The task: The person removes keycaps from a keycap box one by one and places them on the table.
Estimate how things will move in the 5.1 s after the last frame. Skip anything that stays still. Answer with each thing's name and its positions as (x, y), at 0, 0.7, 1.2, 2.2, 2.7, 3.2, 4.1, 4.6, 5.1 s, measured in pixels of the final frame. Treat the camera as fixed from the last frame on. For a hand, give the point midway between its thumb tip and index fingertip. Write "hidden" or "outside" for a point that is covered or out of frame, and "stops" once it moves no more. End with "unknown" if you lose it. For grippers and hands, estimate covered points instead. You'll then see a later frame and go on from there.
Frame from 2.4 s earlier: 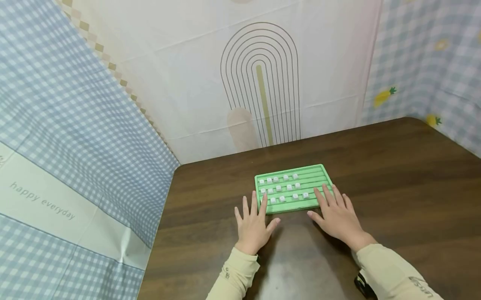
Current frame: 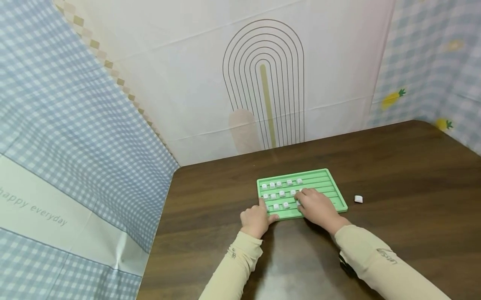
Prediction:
white keycap: (298, 203) (361, 189) (365, 192) (372, 199) stops
white keycap: (286, 205) (286, 205) (286, 205) (285, 205) (382, 192) (384, 195) (387, 201) stops
white keycap: (276, 206) (276, 206) (276, 206) (276, 206) (276, 206) (276, 206) (276, 206) (312, 205) (353, 203)
right hand: (298, 202) (357, 190) (361, 191) (287, 203) (373, 192) (346, 185) (277, 205) unknown

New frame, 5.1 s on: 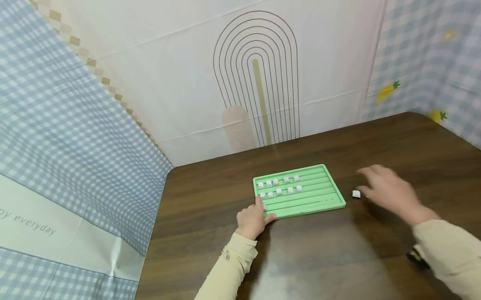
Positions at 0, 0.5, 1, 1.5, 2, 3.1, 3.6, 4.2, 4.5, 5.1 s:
white keycap: (352, 200) (399, 198) stops
white keycap: (265, 207) (264, 205) (272, 200) (404, 187) hidden (409, 199) stops
white keycap: (299, 188) (299, 188) (299, 188) (299, 188) (299, 188) (310, 178) (349, 184) stops
white keycap: (290, 190) (290, 190) (290, 190) (290, 190) (290, 190) (290, 190) (290, 190) (290, 190) (289, 191) (359, 181)
right hand: (358, 182) (265, 203) (275, 198) (401, 189) (381, 183) (312, 178) (349, 182) (294, 188) (289, 190) (356, 178)

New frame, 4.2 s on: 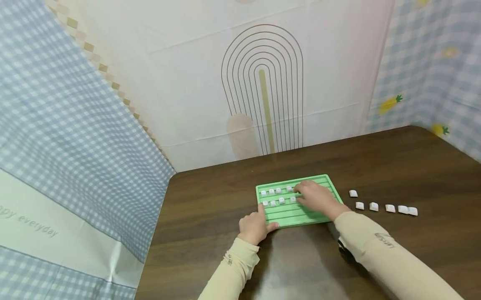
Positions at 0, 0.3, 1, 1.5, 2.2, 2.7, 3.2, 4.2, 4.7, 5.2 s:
white keycap: (293, 199) (293, 199) (363, 190) (365, 191) stops
white keycap: (282, 200) (282, 200) (282, 200) (282, 200) (281, 201) (372, 179) (375, 183) (381, 192) stops
right hand: (298, 196) (293, 198) (359, 188) (345, 182) (282, 200) (360, 178) unknown

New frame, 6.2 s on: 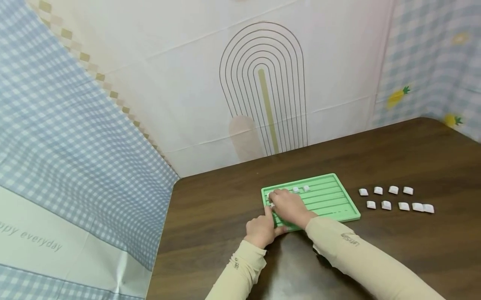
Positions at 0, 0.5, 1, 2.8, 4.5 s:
white keycap: (272, 205) hidden hidden (424, 194) (424, 194)

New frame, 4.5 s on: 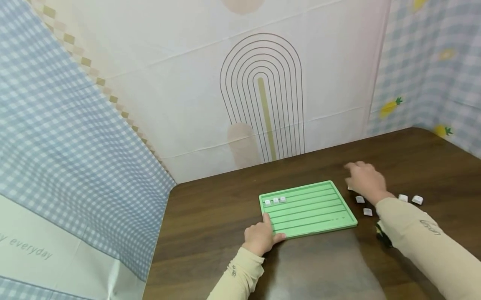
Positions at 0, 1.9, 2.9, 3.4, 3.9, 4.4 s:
white keycap: (276, 200) (276, 200) (278, 202) (314, 197) (354, 192) (400, 186)

